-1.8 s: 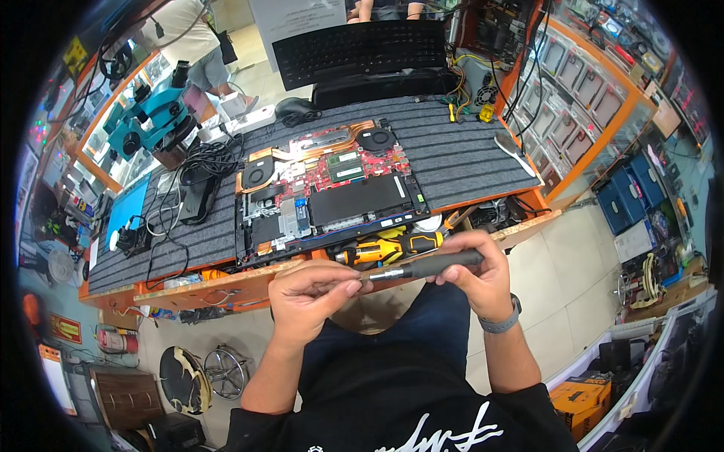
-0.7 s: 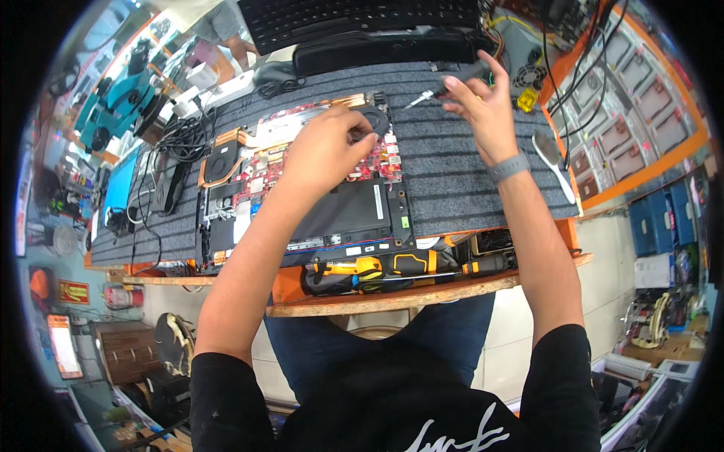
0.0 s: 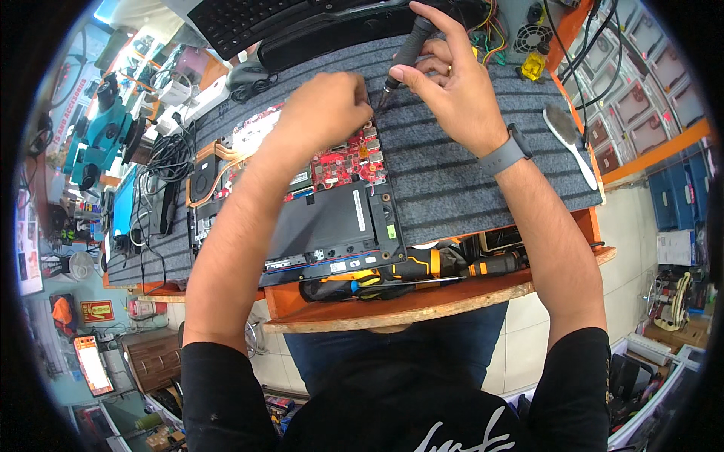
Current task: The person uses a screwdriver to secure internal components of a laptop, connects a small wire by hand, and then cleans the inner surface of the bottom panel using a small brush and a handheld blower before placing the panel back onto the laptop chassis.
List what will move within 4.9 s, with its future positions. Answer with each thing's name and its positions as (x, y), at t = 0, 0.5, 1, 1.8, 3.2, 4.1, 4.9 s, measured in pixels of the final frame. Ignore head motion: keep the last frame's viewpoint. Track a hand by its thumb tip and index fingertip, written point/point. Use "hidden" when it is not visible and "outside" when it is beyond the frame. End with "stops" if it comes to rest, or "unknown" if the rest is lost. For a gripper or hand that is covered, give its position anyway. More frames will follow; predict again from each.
black precision screwdriver: (409, 52) (403, 57) (419, 55) (420, 56) (392, 63) (359, 64) (368, 70)
left hand: (361, 110)/(358, 100) (352, 105)/(360, 102) (355, 116)/(355, 110) (354, 116)/(358, 107) (354, 123)/(358, 110) (351, 119)/(353, 105) (153, 235)/(155, 225)
right hand: (404, 70)/(420, 5) (398, 74)/(413, 9) (419, 64)/(443, 2) (418, 68)/(440, 5) (390, 76)/(399, 9) (362, 77)/(345, 12) (340, 69)/(377, 46)

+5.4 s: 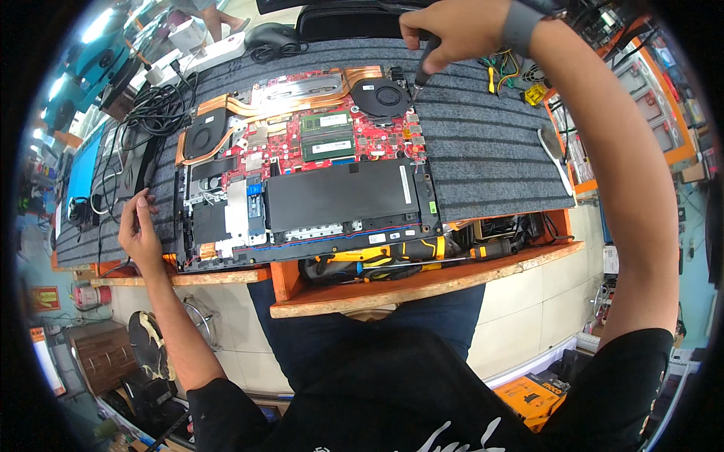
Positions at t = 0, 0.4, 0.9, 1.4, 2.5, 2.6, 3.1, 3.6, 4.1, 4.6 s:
black precision screwdriver: (428, 60) (430, 63) (432, 65) (426, 61) (408, 86) stops
small fan wire with white connector: hidden hidden hidden hidden (379, 126) (379, 126) (367, 126) (367, 121) stops
left hand: (140, 199)/(144, 190) (140, 199)/(144, 191) (141, 200)/(146, 192) (141, 200)/(147, 192) (153, 104)/(160, 98) (152, 114)/(160, 106) (160, 124)/(167, 116) (324, 116)/(321, 104) (352, 119)/(350, 110) (351, 119)/(351, 108)
right hand: (414, 54)/(435, 45) (418, 58)/(442, 45) (421, 58)/(448, 48) (432, 61)/(443, 46) (444, 124)/(417, 106) (437, 118)/(416, 101) (376, 125)/(368, 114) (377, 122)/(376, 111) stops

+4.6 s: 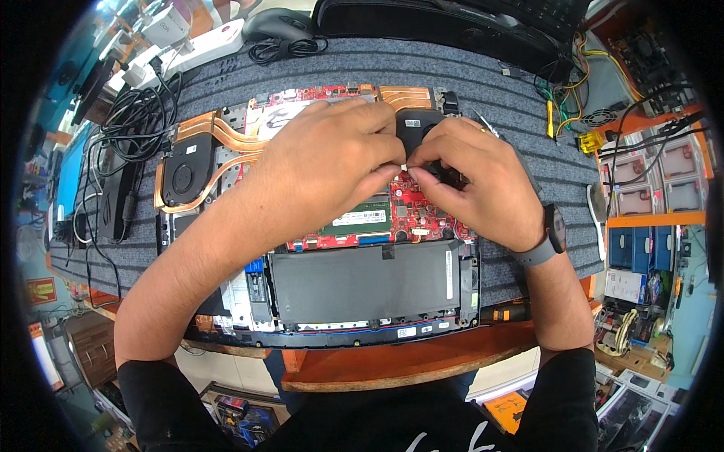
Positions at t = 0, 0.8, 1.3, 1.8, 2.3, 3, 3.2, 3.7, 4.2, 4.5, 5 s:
small fan wire with white connector: (209, 214) (209, 214) (209, 214) (209, 214) (240, 206) (206, 208) (211, 203) (224, 195) (228, 192) (231, 195) (231, 198)
left hand: (387, 174)/(388, 157) (391, 167)/(385, 155) (212, 110)/(220, 98) (199, 206)/(196, 190) (238, 218)/(232, 199) (202, 215)/(203, 201) (207, 211)/(202, 197) (218, 201)/(210, 184) (222, 197)/(217, 185) (222, 201)/(216, 190) (224, 208)/(217, 196)
right hand: (424, 178)/(428, 162) (422, 176)/(425, 162) (421, 180)/(422, 165) (463, 171)/(453, 149) (465, 177)/(454, 152) (290, 194)/(270, 178) (253, 196)/(241, 182) (245, 192)/(237, 180) (245, 191)/(244, 178) (249, 192)/(249, 182) (262, 187)/(243, 188)

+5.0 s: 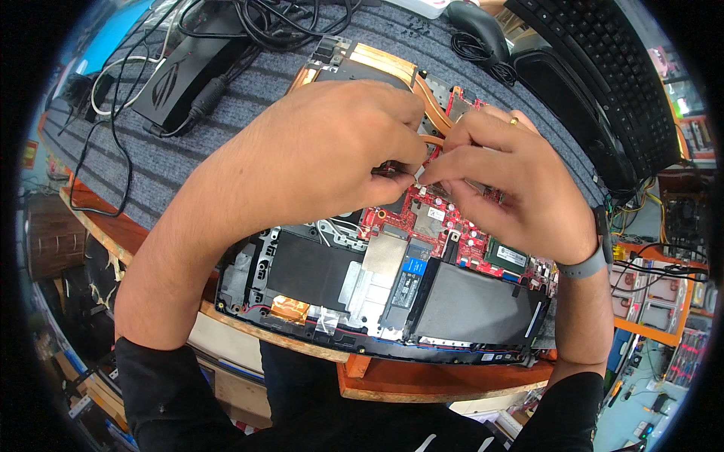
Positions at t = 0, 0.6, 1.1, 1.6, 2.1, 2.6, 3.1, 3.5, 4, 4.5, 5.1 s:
small fan wire with white connector: (417, 176) (412, 177) (410, 182) (408, 184) (407, 184) (376, 164) (382, 167) (387, 169) stops
left hand: (395, 179)/(393, 162) (387, 179)/(384, 161) (383, 182)/(382, 162) (378, 182)/(383, 162) (379, 184)/(386, 166) (362, 132)/(370, 101) (364, 146)/(390, 107) (366, 146)/(389, 109) (372, 158)/(386, 121) (366, 161)/(377, 118) (366, 165)/(377, 137)
right hand: (460, 187)/(444, 178) (468, 188)/(440, 185) (439, 198)/(435, 184) (445, 193)/(439, 181) (460, 185)/(436, 184) (448, 184)/(433, 182) (451, 181)/(427, 182) (451, 183)/(428, 181) (484, 168)/(454, 159) (423, 189)/(417, 169) (435, 194)/(424, 166)

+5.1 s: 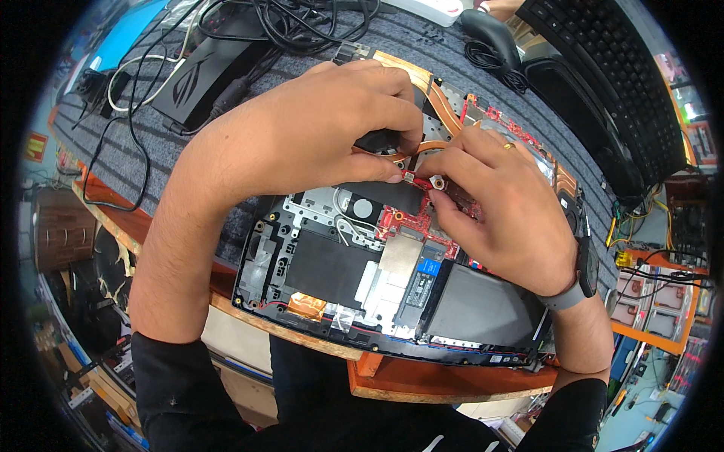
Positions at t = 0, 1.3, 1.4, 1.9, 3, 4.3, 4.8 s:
left hand: (384, 168)/(395, 142) (387, 174)/(388, 158) (391, 173)/(393, 157) (373, 138)/(386, 116) (401, 157)/(432, 152) (537, 233)/(547, 226) (536, 230)/(548, 223)
right hand: (450, 198)/(439, 171) (460, 183)/(460, 169) (457, 186)/(456, 174) (443, 198)/(444, 180) (569, 242)/(573, 230) (583, 251)/(586, 241) (588, 253)/(590, 243)

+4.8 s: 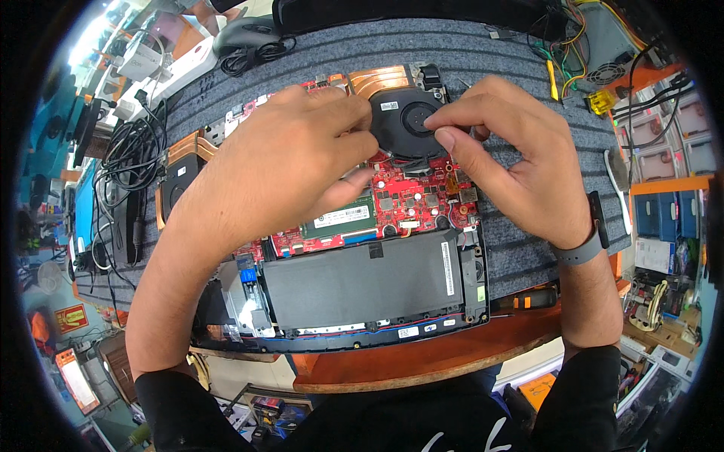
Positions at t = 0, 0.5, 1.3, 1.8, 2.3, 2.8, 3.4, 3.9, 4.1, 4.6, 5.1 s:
small fan wire with white connector: (390, 159) (407, 163) (401, 159) (375, 163) (389, 163) (418, 161) (403, 162) (390, 163) (384, 164) (402, 157) (406, 162)
left hand: (355, 170)/(357, 153) (364, 169)/(364, 157) (359, 175)/(378, 149) (355, 172)/(359, 145) (353, 174)/(359, 151) (372, 176)/(388, 149) (353, 168)/(375, 137) (367, 171)/(377, 137) (366, 172)/(374, 138) (369, 172)/(375, 142) (381, 181)/(380, 150)
right hand: (456, 139)/(446, 125) (456, 138)/(448, 122) (424, 167)/(425, 155) (398, 177)/(398, 164) (430, 143)/(426, 127) (446, 148)/(443, 134) (420, 181)/(404, 165) (421, 176)/(419, 163) (417, 181)/(410, 168) (437, 164)/(432, 154) (431, 167)/(429, 157)

